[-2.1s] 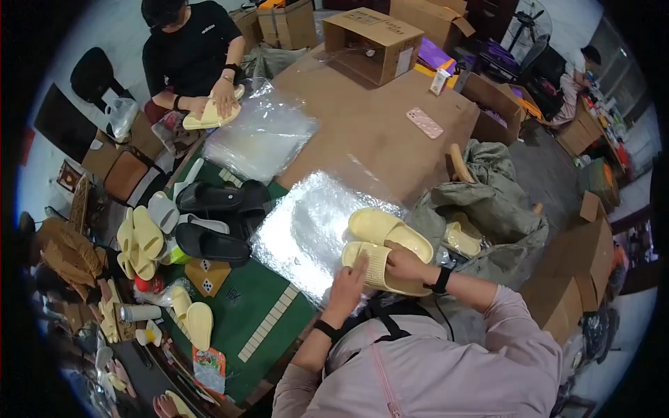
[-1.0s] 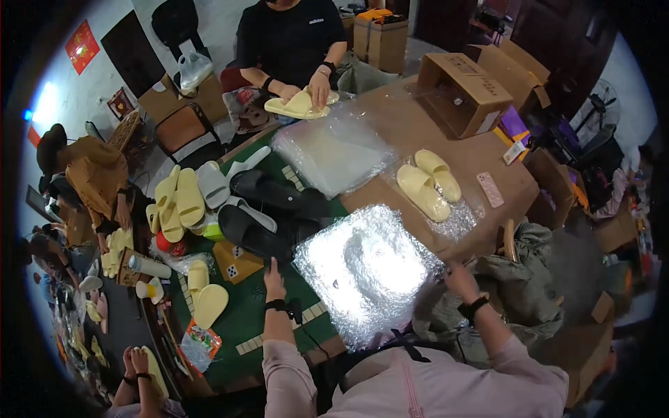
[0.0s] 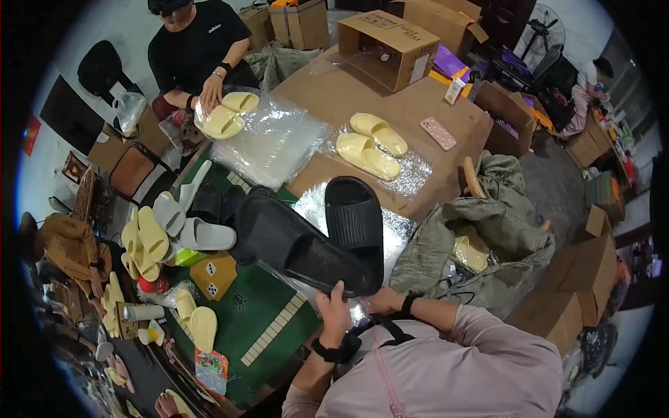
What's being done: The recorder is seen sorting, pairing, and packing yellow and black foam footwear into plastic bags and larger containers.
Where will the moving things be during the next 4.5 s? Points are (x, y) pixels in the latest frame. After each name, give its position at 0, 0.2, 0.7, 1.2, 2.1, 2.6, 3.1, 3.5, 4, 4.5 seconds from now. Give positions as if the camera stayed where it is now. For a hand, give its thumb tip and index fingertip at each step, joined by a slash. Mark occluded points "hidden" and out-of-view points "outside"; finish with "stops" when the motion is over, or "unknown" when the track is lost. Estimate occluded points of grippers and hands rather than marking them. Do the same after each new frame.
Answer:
pair of black slippers: (322, 240) (333, 250) (330, 247) (337, 225) (383, 268) (367, 189) (373, 150) stops
clear plastic bag: (340, 240) (340, 240) (340, 240) (340, 240) (326, 240) (367, 191) (379, 159) stops
pair of black slippers: hidden (247, 222) (247, 222) (247, 222) (247, 222) (247, 222) (247, 222) (245, 215) (234, 217) (327, 247)
left hand: (338, 283)/(333, 275) (334, 292)/(335, 291) (334, 294)/(336, 291) (366, 304)/(356, 286) (355, 276)/(355, 264) (375, 278)/(366, 253) (223, 252)/(223, 258) (246, 246)/(234, 256) (259, 267)/(250, 259) (294, 293)/(280, 298)
right hand: (368, 311)/(360, 301) (372, 313)/(365, 305) (331, 250)/(334, 259) (345, 230)/(343, 223) (383, 274)/(386, 270) (370, 192)/(371, 190) (401, 236)/(401, 223) (363, 299)/(349, 286) (363, 298)/(346, 291) (354, 319)/(348, 314)

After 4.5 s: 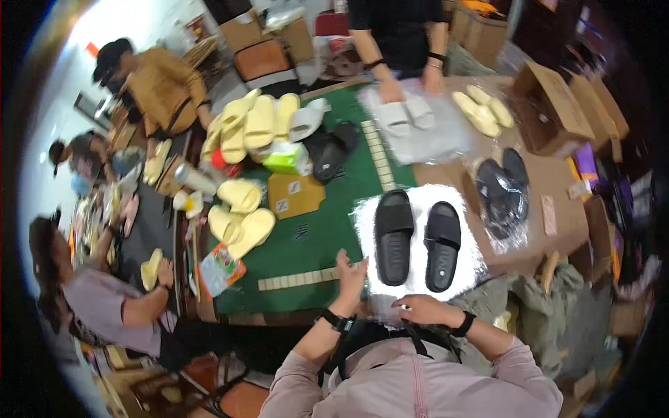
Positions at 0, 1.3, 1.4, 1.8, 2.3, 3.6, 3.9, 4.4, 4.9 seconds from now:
pair of black slippers: (418, 241) (418, 241) (418, 241) (418, 241) (418, 239) (443, 296) (450, 308) (443, 333) (444, 337)
pair of yellow slippers: hidden (292, 260) (306, 260) (360, 201) (355, 208) stops
yellow slipper: hidden (254, 249) (262, 240) (309, 170) (286, 190) stops
yellow slipper: hidden (263, 212) (280, 202) (344, 140) (338, 164) stops
left hand: (364, 259)/(344, 254) (254, 270)/(252, 262) (264, 269)/(258, 257) (305, 200)/(290, 193) (351, 257)/(345, 243) (407, 298)/(412, 283) (407, 295)/(408, 288) (408, 292)/(411, 285) (406, 290)/(407, 280)
right hand: (399, 316)/(394, 308) (294, 235)/(293, 237) (313, 234)/(312, 235) (370, 170)/(378, 166) (416, 234)/(416, 228) (461, 308)/(456, 303) (468, 324)/(461, 318) (465, 345)/(457, 334) (456, 343)/(450, 336)

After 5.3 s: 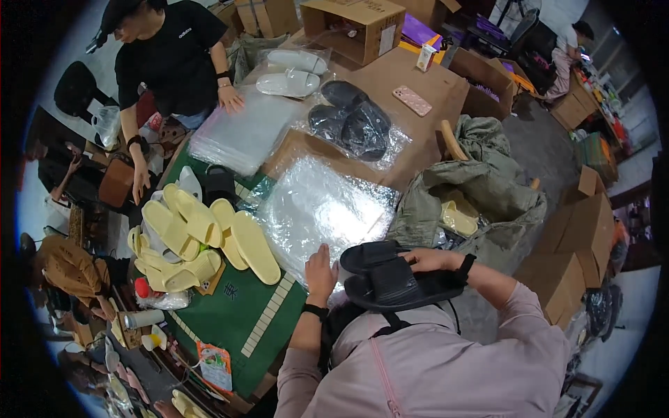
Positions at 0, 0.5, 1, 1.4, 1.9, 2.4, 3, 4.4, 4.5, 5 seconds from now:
pair of black slippers: (395, 276) (380, 244) (349, 226) (315, 212) (324, 183) (315, 167) (323, 120) (339, 130) stops
clear plastic bag: (326, 217) (320, 209) (321, 205) (320, 219) (326, 193) (321, 175) (330, 127) (346, 135) stops
pair of yellow slippers: (245, 241) (245, 241) (245, 241) (245, 241) (245, 241) (245, 241) (245, 241) (237, 232) (224, 234) (283, 230)
left hand: (336, 264)/(326, 246) (327, 267)/(321, 239) (343, 273)/(350, 239) (359, 271)/(360, 242) (369, 262)/(373, 235) (351, 243)/(326, 232) (368, 245)/(360, 229) (258, 249)/(253, 255) (240, 254)/(232, 255) (297, 270)/(279, 261)
right hand: (404, 273)/(394, 271) (385, 248)/(378, 245) (355, 242)/(356, 238) (320, 227)/(322, 220) (332, 199)/(332, 180) (323, 192)/(322, 181) (340, 135)/(332, 130) (344, 280)/(328, 270) stops

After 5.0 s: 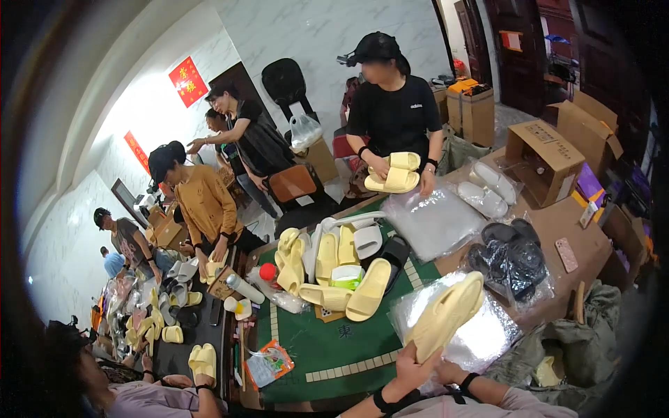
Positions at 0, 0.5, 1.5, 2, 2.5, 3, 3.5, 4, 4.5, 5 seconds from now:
pair of yellow slippers: (445, 316) (449, 320) (441, 326) (452, 338) (452, 328) (452, 324) (447, 319) (476, 358) (478, 367) (477, 375)
left hand: (437, 348)/(428, 335) (446, 352)/(437, 342) (462, 338)/(453, 317) (447, 380)/(448, 370) (437, 387)/(442, 372) (437, 386)/(443, 376) (436, 385)/(443, 373) (441, 380)/(444, 366) (443, 368)/(442, 366) (445, 371)/(447, 361)
right hand: (431, 380)/(426, 365) (433, 375)/(439, 354) (436, 350)/(438, 338) (439, 358)/(446, 343) (442, 347)/(447, 335) (447, 331)/(448, 329) (437, 327)/(440, 326) (490, 353)/(485, 353) (491, 357)/(487, 359) (492, 369)/(487, 373)

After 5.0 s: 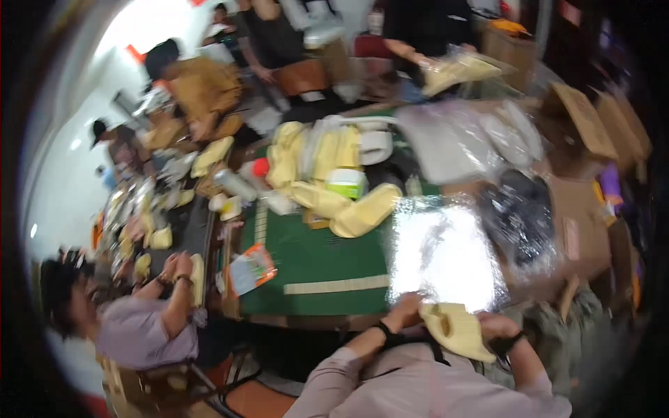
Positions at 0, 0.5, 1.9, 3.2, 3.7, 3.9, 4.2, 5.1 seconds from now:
pair of yellow slippers: (456, 330) (452, 333) (455, 258) (454, 263) (517, 173) (525, 184) stops
clear plastic bag: (444, 256) (443, 261) (452, 268) (456, 264) (522, 181) (525, 194) stops
left hand: (424, 310)/(428, 299) (409, 301)/(419, 290) (439, 308)/(446, 296) (437, 315)/(444, 303) (415, 296)/(419, 289) (392, 289)/(396, 284) (374, 282)/(378, 278) (354, 223)/(323, 209)
right hand: (471, 327)/(464, 328) (458, 334)/(452, 335) (436, 270)/(441, 266) (442, 315)/(442, 278) (542, 218)/(541, 205) (530, 224)/(533, 207) (526, 232)/(533, 217) (417, 312)/(417, 293)

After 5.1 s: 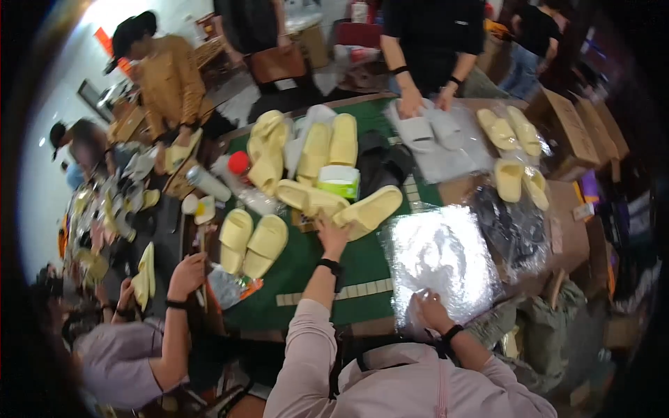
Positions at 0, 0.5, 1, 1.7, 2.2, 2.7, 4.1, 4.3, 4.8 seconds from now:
yellow slipper: (310, 199) (301, 210) (285, 220) (334, 277) (321, 277) (316, 289) (349, 267) (355, 273) (369, 255)
yellow slipper: (367, 212) (367, 212) (328, 264) (347, 295) stops
left hand: (349, 226)/(314, 211) (321, 216)/(312, 209) (305, 243)/(299, 243) (333, 281)/(335, 277) (337, 283)/(323, 281) (318, 277)/(319, 285) (353, 289)/(335, 268) (355, 284)/(327, 271) (378, 269)/(357, 255)

